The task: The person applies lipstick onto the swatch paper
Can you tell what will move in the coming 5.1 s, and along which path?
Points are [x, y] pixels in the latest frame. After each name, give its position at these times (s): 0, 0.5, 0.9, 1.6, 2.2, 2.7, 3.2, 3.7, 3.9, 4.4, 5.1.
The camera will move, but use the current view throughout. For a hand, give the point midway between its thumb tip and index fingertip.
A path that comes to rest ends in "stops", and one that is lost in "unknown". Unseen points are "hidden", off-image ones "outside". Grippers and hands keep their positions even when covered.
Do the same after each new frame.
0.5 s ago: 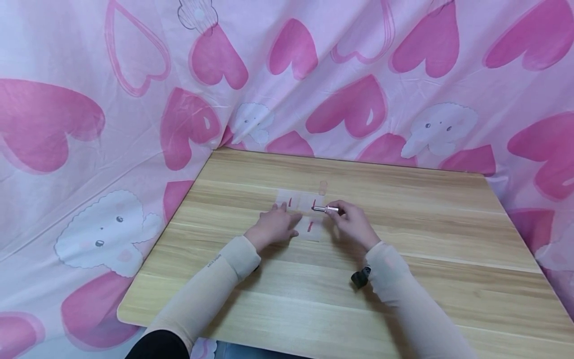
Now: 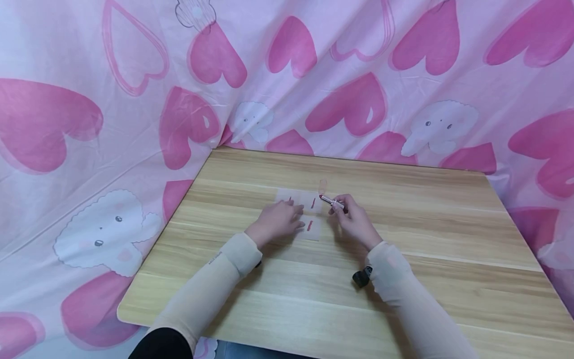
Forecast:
left hand: [305, 216] [318, 203] [326, 199] [333, 194] stops
right hand: [334, 205] [334, 197] [329, 199] stops

